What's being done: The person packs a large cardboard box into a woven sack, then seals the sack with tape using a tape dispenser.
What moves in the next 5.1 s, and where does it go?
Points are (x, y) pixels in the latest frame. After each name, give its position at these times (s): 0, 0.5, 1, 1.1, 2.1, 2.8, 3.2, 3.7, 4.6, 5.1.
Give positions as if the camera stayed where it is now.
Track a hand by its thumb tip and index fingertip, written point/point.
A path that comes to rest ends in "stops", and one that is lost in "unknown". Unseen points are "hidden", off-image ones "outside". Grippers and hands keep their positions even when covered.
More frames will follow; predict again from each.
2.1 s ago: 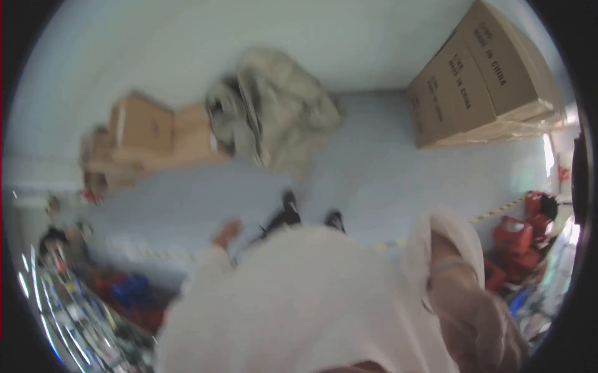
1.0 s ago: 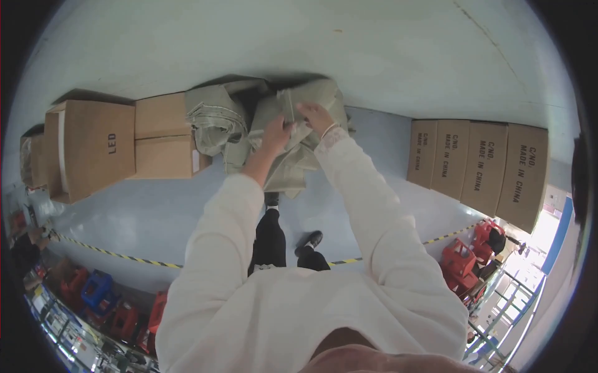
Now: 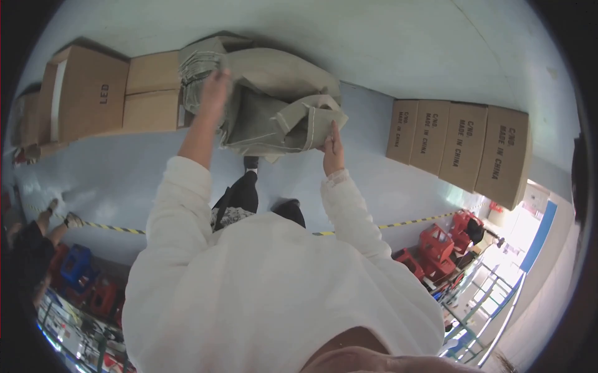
green woven sack: (280, 112) (348, 158) (426, 219) (424, 237) (411, 326) (412, 306) (407, 321) (392, 330) (372, 311) (385, 328)
left hand: (230, 71)/(225, 74) (270, 101)/(261, 75) (398, 242)/(409, 227) (388, 269)/(408, 257) (413, 272)/(407, 264) (451, 291)/(454, 287) (416, 320)/(424, 310) (390, 313)/(390, 313) (399, 266)/(393, 262) (415, 311)/(412, 308)
right hand: (328, 136)/(332, 121) (447, 191)/(458, 171) (431, 243)/(433, 227) (387, 250)/(394, 236) (406, 336)/(410, 343) (369, 297)/(377, 288) (408, 315)/(402, 315) (403, 318)/(399, 317) (372, 316)/(373, 315) (385, 331)/(398, 334)

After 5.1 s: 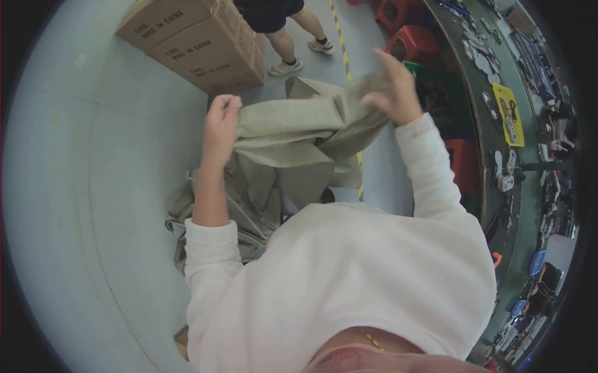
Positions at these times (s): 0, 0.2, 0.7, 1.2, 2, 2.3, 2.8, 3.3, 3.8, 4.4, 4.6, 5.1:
green woven sack: (304, 131) (309, 148) (283, 140) (302, 138) (324, 164) (339, 170) (319, 123) (261, 137) (254, 140) (236, 124) (254, 134) (233, 175)
left hand: (238, 102)/(240, 108) (282, 92)/(282, 98) (310, 152)/(306, 136) (223, 159)/(209, 145) (291, 163)/(265, 141) (297, 147)/(292, 132) (272, 81)/(295, 84) (179, 60)/(221, 56) (196, 44)/(214, 26) (262, 135)/(247, 118) (257, 150)/(233, 154) (268, 137)/(239, 140)
right hand: (358, 97)/(373, 56) (307, 122)/(296, 95) (299, 100)/(294, 110) (430, 136)/(420, 92) (328, 132)/(310, 112) (320, 147)/(312, 148) (336, 148)/(340, 86) (325, 144)/(312, 110) (318, 142)/(319, 76) (300, 69)/(286, 80) (318, 61)/(299, 67) (269, 175)/(258, 173)

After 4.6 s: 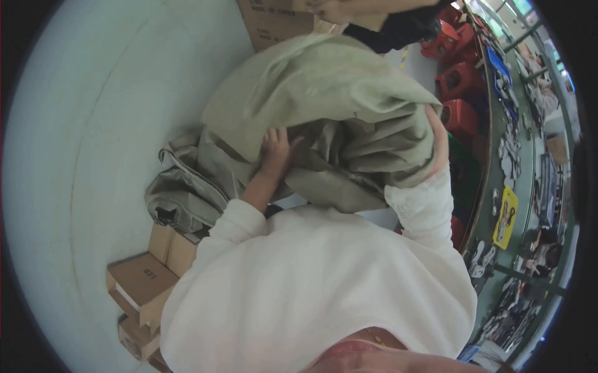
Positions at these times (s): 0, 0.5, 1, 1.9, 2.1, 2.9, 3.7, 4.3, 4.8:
green woven sack: (322, 121) (286, 146) (355, 158) (349, 119) (365, 121) (352, 120) (365, 98) (328, 95) (331, 89)
left hand: (305, 136)/(281, 127) (326, 130)/(300, 118) (312, 127)/(307, 124) outside/(288, 12) (370, 7)/(374, 27) (307, 166)/(300, 151) (317, 105)/(320, 111) (284, 51)/(282, 51) (328, 72)/(328, 73)
right hand: (421, 100)/(400, 94) (340, 165)/(323, 157) (477, 136)/(463, 128) (376, 190)/(372, 178) (369, 134)/(409, 114) (447, 107)/(442, 104) (433, 79)/(433, 82) (386, 159)/(391, 158) (353, 123)/(365, 122)

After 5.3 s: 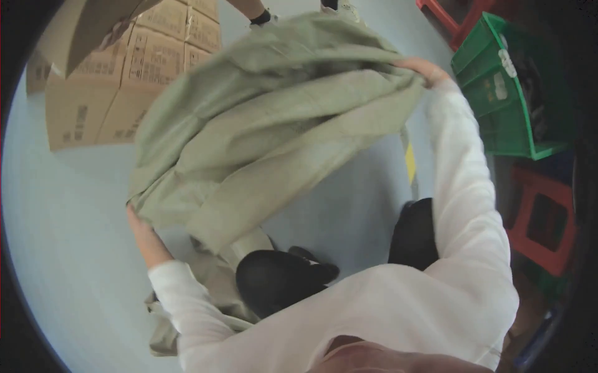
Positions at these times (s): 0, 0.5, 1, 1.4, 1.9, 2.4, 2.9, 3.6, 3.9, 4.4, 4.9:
green woven sack: (271, 126) (292, 143) (282, 154) (301, 155) (294, 154) (300, 170) (320, 150) (334, 173) (318, 186) (317, 188) (309, 199)
left hand: (135, 194)/(137, 187) (161, 144)/(165, 140) (278, 174)/(271, 157) (264, 191)/(263, 186) (210, 135)/(217, 146) (195, 147)/(207, 145) (208, 152)/(202, 151) (213, 142)/(213, 132) (208, 145)/(208, 141) (219, 151)/(224, 145) (217, 167)/(223, 171)
right hand: (391, 70)/(385, 74) (411, 112)/(412, 65) (337, 83)/(347, 87) (385, 45)/(395, 49) (326, 88)/(325, 62) (352, 214)/(359, 196) (391, 105)/(414, 83) (388, 167)/(388, 164) (419, 88)/(412, 92) (428, 75)/(424, 74) (398, 104)/(392, 117)

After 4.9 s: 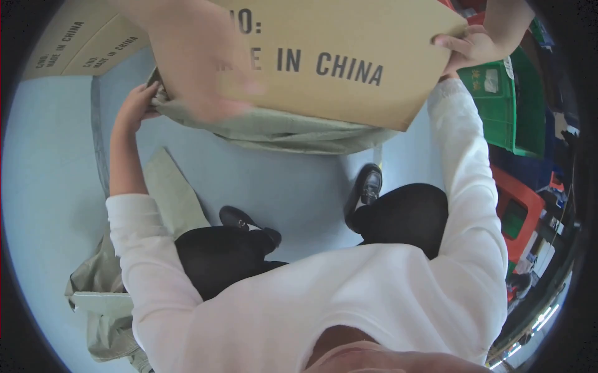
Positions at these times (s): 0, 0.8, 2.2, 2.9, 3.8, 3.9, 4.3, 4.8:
green woven sack: (285, 133) (272, 126) (276, 96) (285, 106) (262, 95) (256, 94) (237, 81) (214, 43)
left hand: (153, 85)/(160, 91) (159, 79)/(166, 79) (170, 73)/(188, 76) (148, 87)/(157, 98) (120, 45)/(132, 43) (105, 51)/(115, 47) (111, 35)/(114, 30) (124, 27)/(131, 24)
right hand: (432, 51)/(412, 62) (402, 85)/(398, 85) (448, 52)/(440, 47) (444, 27)/(441, 24) (437, 31)/(433, 28) (437, 34)/(439, 31) (436, 44)/(448, 43) (428, 43)/(443, 47)

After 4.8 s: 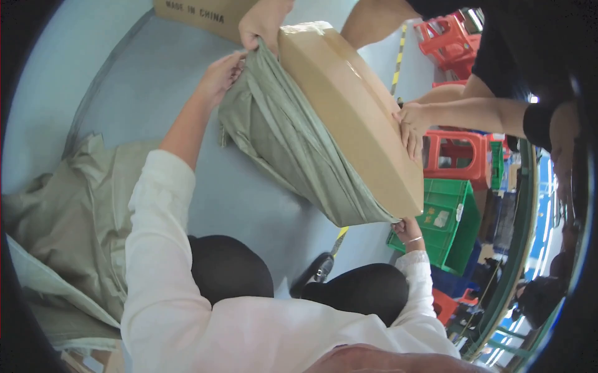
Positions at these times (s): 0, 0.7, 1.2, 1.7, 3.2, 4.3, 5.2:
green woven sack: (290, 145) (276, 176) (286, 210) (384, 99) (231, 173) (240, 181) (318, 108)
large cardboard box marked MADE IN CHINA: (350, 117) (326, 146) (337, 156) (355, 162) (344, 160) (305, 160) (344, 184)
left hand: (245, 54)/(249, 56) (208, 78)/(217, 79) (243, 64)/(242, 80) (226, 122)/(232, 120) (255, 113)/(253, 113) (250, 111)/(248, 117) (274, 165)/(287, 171)
right hand: (397, 214)/(404, 220) (370, 234)/(364, 233) (389, 198)/(365, 199) (413, 191)/(409, 186) (416, 193)/(416, 186) (285, 108)/(270, 98) (339, 151)/(339, 129)

